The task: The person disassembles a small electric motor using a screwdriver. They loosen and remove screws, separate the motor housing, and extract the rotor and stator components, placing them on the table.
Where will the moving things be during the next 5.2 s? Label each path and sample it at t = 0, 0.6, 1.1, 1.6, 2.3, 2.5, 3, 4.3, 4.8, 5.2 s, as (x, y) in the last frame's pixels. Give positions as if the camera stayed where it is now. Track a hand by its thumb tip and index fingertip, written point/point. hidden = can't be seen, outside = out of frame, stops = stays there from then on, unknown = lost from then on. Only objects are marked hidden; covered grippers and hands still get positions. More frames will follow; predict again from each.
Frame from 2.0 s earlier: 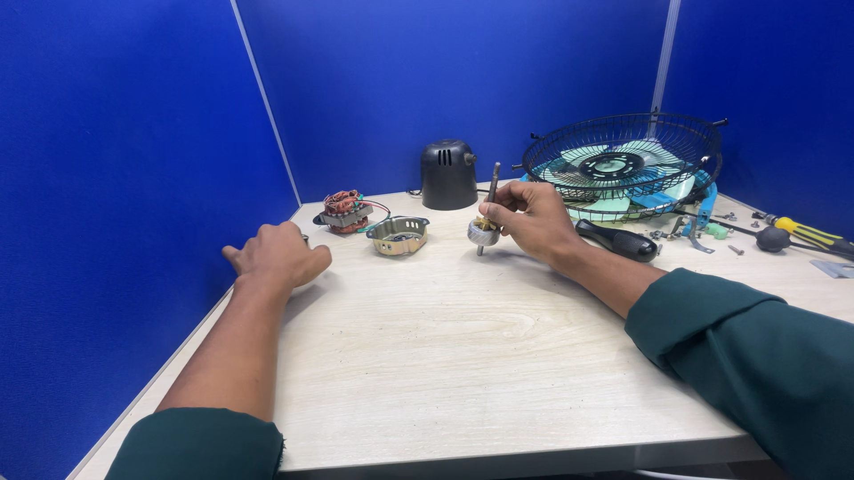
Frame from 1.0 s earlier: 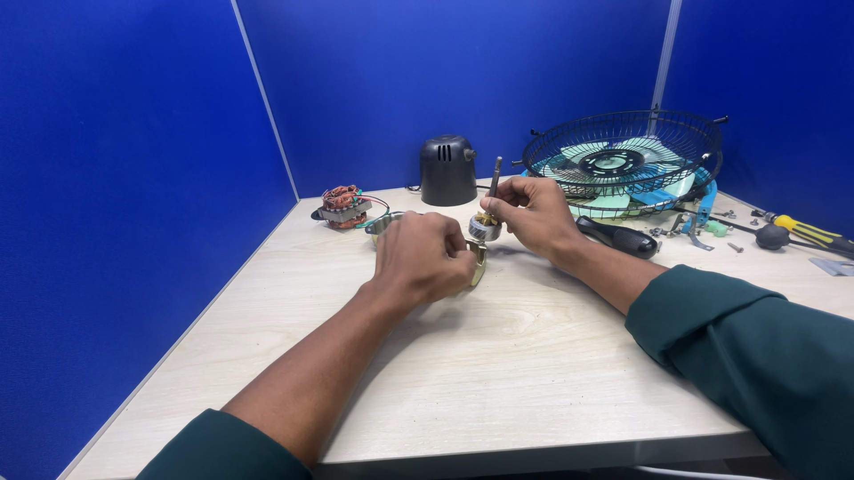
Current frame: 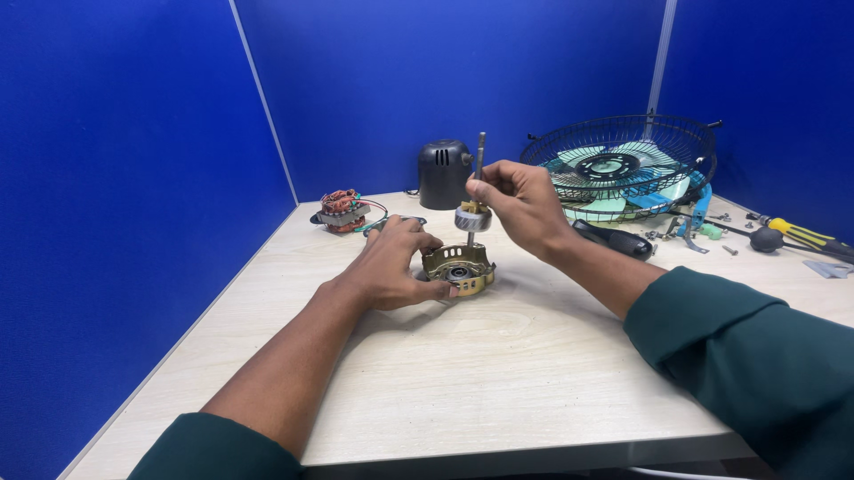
metal rotor with shaft: (474, 215) (459, 246) (456, 256) stops
silvery motor end cap: (407, 223) (407, 223) (407, 223) (399, 235) (404, 226) (413, 209) (387, 193) (412, 265) (443, 189) (455, 180)
left hand: (447, 300)/(434, 252) (445, 300)/(433, 252) (444, 301)/(435, 251) (390, 255)/(391, 228) (382, 214)/(385, 215) (379, 197)/(387, 208) (364, 203)/(374, 196) (405, 216)/(430, 226) (385, 184)/(385, 148) (444, 196)/(417, 147)
right hand: (472, 185)/(469, 187) (453, 219)/(452, 219) (446, 236)/(455, 238) (450, 233)/(454, 229) (482, 194)/(466, 213) (484, 193)/(467, 201) (469, 194)/(458, 185) (438, 300)/(405, 220) (454, 219)/(458, 146) (461, 208)/(469, 145)

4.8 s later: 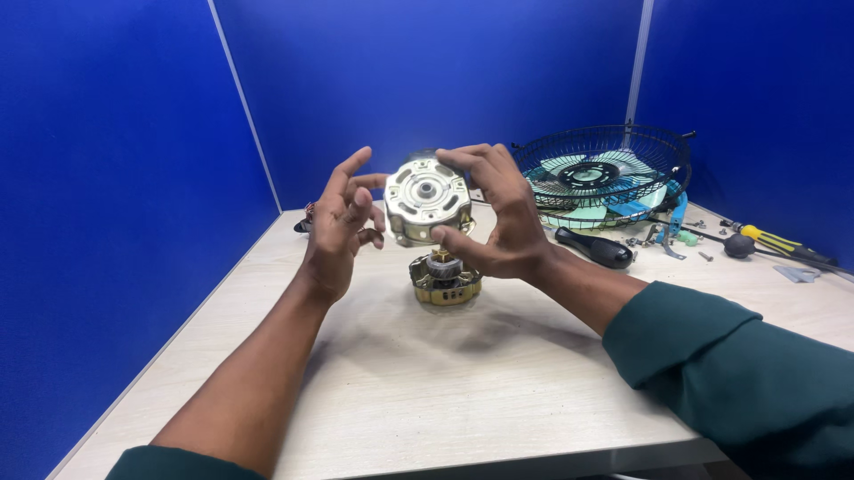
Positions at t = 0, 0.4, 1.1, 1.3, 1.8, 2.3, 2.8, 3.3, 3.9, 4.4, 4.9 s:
silvery motor end cap: (427, 200) (439, 191) stops
left hand: (370, 195)/(370, 158) (428, 207)/(402, 157) (440, 214)/(417, 168) (438, 212)/(417, 169) (443, 210)/(418, 171) (444, 207)/(415, 166) (445, 208)/(418, 166) (445, 210)/(423, 168) (436, 212)/(411, 172) (431, 206)/(412, 176) (431, 203)/(415, 178)
right hand: (439, 229)/(443, 157) (446, 218)/(454, 155) (449, 216)/(453, 159) (449, 215)/(453, 163) (453, 208)/(446, 173) (454, 207)/(444, 173) (451, 210)/(446, 175) (456, 207)/(451, 177) (448, 214)/(444, 182) (447, 211)/(442, 170) (453, 214)/(448, 165)

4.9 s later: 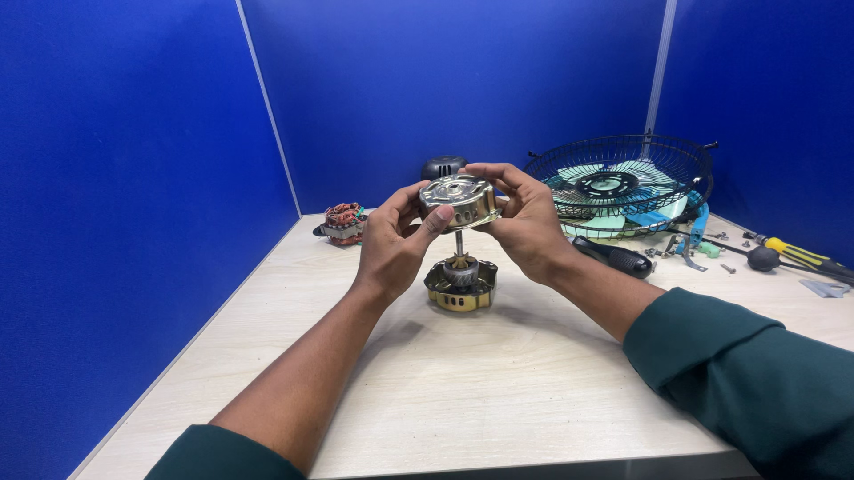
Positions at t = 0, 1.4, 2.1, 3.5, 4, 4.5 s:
silvery motor end cap: (458, 203) (456, 217) (453, 237) (458, 253) (455, 216) (467, 184)
left hand: (449, 210)/(433, 185) (446, 297)/(448, 222) (456, 302)/(445, 227) (451, 303)/(442, 227) (451, 304)/(450, 239) (453, 302)/(441, 229)
right hand: (470, 221)/(465, 172) (458, 228)/(466, 190) (457, 250)/(460, 200) (465, 266)/(466, 225) (459, 225)/(477, 187) (478, 185)/(496, 168)

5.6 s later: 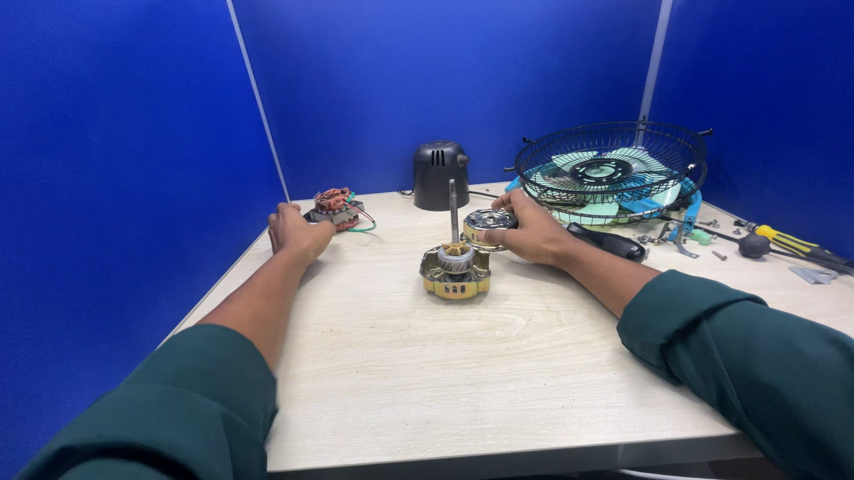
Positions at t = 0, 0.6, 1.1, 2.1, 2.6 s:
copper-wound stator with wires: (335, 209) (346, 211) (406, 221) (433, 225) (438, 158)
left hand: (330, 226)/(294, 211) (358, 228)/(323, 228) (426, 243)/(385, 241) (437, 249)/(424, 215) (446, 176)/(434, 145)
right hand: (484, 236)/(497, 206) (485, 233)/(498, 217) (478, 233)/(486, 207) (462, 245)/(465, 226) (472, 162)/(470, 148)

